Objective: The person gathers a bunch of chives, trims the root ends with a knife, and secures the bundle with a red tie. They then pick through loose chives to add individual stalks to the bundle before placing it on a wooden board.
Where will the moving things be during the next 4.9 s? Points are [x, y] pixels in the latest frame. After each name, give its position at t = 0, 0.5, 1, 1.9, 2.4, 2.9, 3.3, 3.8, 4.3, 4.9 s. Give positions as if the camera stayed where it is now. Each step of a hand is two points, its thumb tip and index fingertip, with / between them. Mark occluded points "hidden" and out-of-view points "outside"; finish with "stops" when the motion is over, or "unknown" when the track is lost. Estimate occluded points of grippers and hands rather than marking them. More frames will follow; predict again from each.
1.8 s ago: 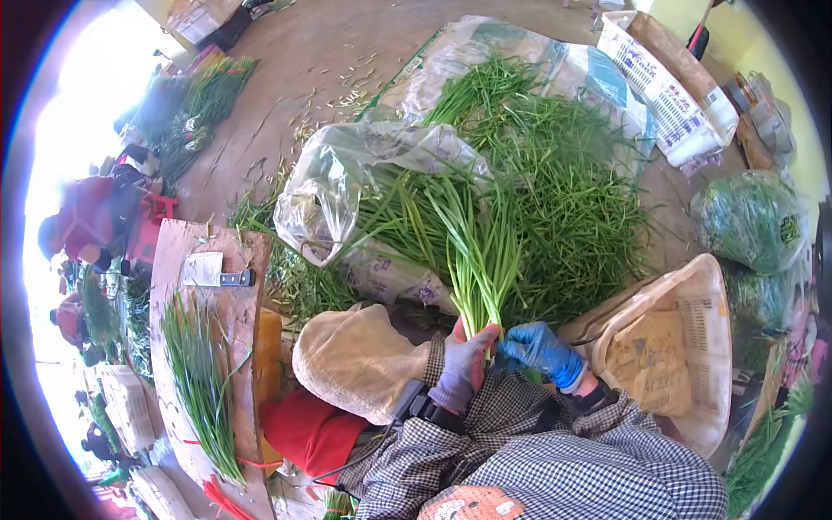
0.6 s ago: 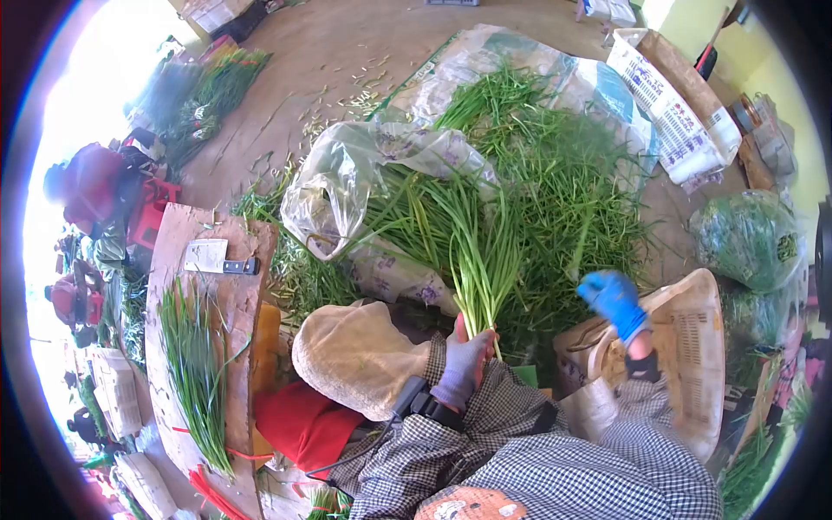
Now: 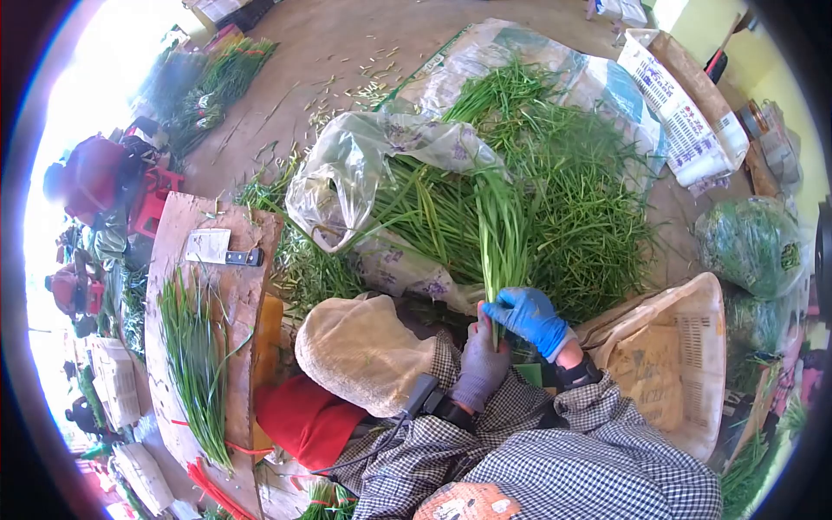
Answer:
small bunch of green chives: [502, 253] [504, 264] [501, 260] [375, 311] [329, 356] [327, 387] [334, 392] [330, 390] [340, 411] [339, 414]
left hand: [502, 343]/[480, 308] [514, 332]/[510, 310] [499, 320]/[500, 318] [344, 405]/[329, 368] [319, 444]/[303, 414] [323, 483]/[307, 458] [328, 491]/[307, 466] [326, 496]/[304, 471] outside/[307, 498] [331, 515]/[307, 495]
right hand: [484, 311]/[508, 314] [512, 298]/[514, 311] [507, 317]/[518, 318] [564, 268]/[570, 277] [383, 367]/[362, 354] [495, 300]/[488, 296] [427, 277]/[420, 265] [363, 296]/[365, 286] [380, 284]/[374, 272] [360, 296]/[357, 303]

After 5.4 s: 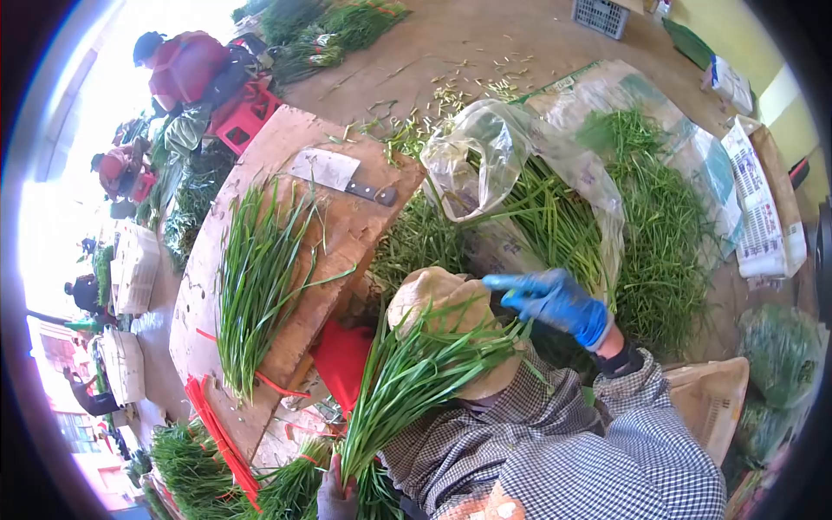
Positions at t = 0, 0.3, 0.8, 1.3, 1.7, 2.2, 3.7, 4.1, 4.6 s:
small bunch of green chives: [408, 383] [408, 382] [405, 383] [405, 383] [399, 386] [395, 394] [370, 439] [338, 477] [351, 450]
left hand: [347, 489]/[337, 458] [348, 489]/[339, 459] [355, 483]/[338, 457] [357, 484]/[342, 460] [358, 484]/[341, 462] [358, 487]/[339, 464] outside/[313, 509] outside/[298, 512] [291, 502]/[246, 479]
right hand: [515, 298]/[499, 278] [496, 308]/[491, 307] [486, 357]/[489, 348] [549, 301]/[540, 280] [542, 283]/[538, 287] [477, 353]/[484, 346] [461, 310]/[456, 301] outside/[269, 472] [363, 473]/[349, 464]

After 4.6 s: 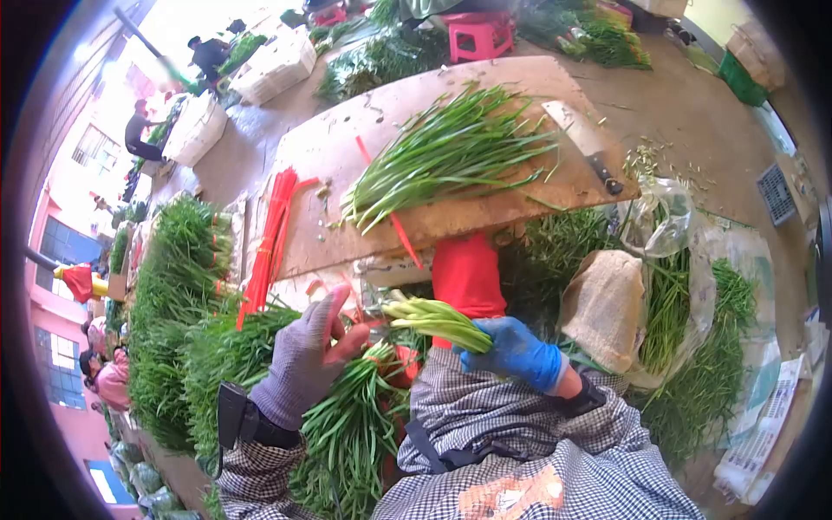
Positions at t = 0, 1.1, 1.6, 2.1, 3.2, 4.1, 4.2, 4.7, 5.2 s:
small bunch of green chives: [471, 335] [514, 332] [517, 322] [518, 314] [545, 303] [547, 289] [549, 275] [493, 138] [443, 165]
left hand: [360, 343]/[344, 284] [515, 279]/[518, 260] [413, 209]/[432, 195] [420, 252]/[442, 235] [499, 290]/[486, 260] [436, 332]/[430, 327] [435, 334]/[430, 316] [385, 289]/[372, 268] [335, 234]/[314, 217]
right hand: [461, 363]/[453, 347] [485, 242]/[485, 198] [494, 348]/[489, 328] [497, 344]/[501, 321] [521, 318]/[512, 306] [520, 306]/[513, 287] [517, 300]/[512, 274] [451, 127]/[432, 108] [392, 180]/[370, 148]

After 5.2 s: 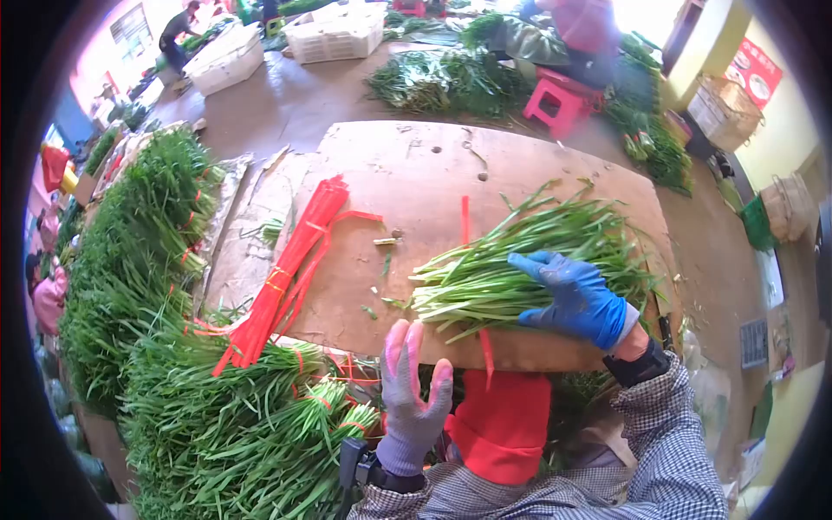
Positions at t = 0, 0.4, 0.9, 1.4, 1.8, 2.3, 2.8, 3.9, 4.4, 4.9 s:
small bunch of green chives: [539, 273] [556, 267] stops
left hand: [440, 362]/[414, 326] [493, 322]/[475, 277] [491, 320]/[469, 276] [478, 314]/[471, 277] [479, 317]/[474, 277] [493, 322]/[486, 278] [622, 405]/[644, 363] [634, 464]/[632, 468] [637, 473]/[632, 472] [640, 474]/[634, 476]
right hand: [529, 309]/[519, 255] [622, 343]/[620, 332] [628, 321]/[627, 313] [549, 267]/[553, 262] [664, 300]/[666, 301] [676, 416]/[675, 421] [662, 486]/[663, 483] [642, 498]/[639, 500] [621, 480]/[639, 472] [640, 476]/[645, 475]

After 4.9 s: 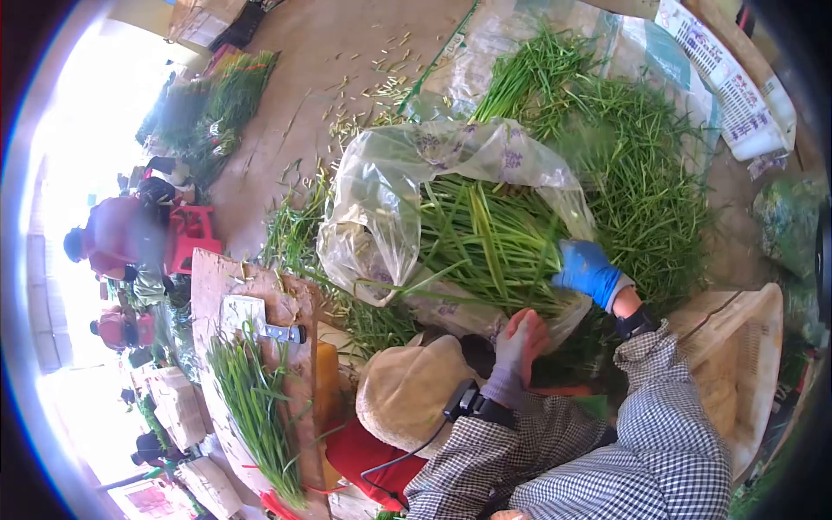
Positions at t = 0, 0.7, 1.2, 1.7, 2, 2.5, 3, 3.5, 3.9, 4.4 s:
thick bunch of green chives: [501, 260] [492, 289] [487, 293] [484, 303] [485, 305] [471, 312] [289, 322] [415, 333] [240, 446] [281, 457]
left hand: [529, 310]/[533, 315] [512, 309]/[529, 305] [501, 319]/[519, 317] [509, 342]/[528, 338] [512, 346]/[525, 344] [469, 386]/[493, 366] outside/[398, 488] [509, 430]/[497, 396] [445, 441]/[418, 401] [272, 396]/[271, 365]
right hand: [553, 277]/[562, 254] [581, 315]/[577, 294] [530, 332]/[537, 334] [520, 346]/[534, 343] [543, 316]/[545, 321] [522, 320]/[526, 311] [525, 322]/[528, 309] [481, 421]/[457, 357] outside/[303, 471] [251, 432]/[234, 426]

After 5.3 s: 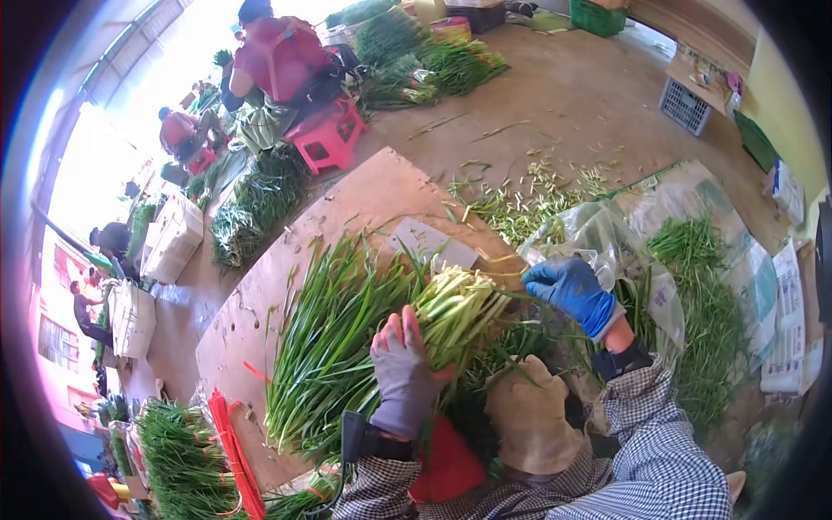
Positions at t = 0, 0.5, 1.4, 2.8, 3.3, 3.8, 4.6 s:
thick bunch of green chives: [416, 348] [414, 337] [437, 350] [427, 355] [426, 357] stops
cleaver with black handle: [442, 248] [462, 255] [492, 285] [448, 277] [443, 268] [462, 268] [471, 241]
left hand: [449, 366]/[404, 307] [433, 356]/[385, 298] [457, 352]/[413, 286] [441, 348]/[413, 290] stops
right hand: [531, 289]/[529, 276] [506, 298]/[504, 283] [525, 321]/[529, 305] [489, 320]/[499, 309] [486, 298]/[492, 292] [517, 298]/[521, 290] [499, 276]/[503, 253]

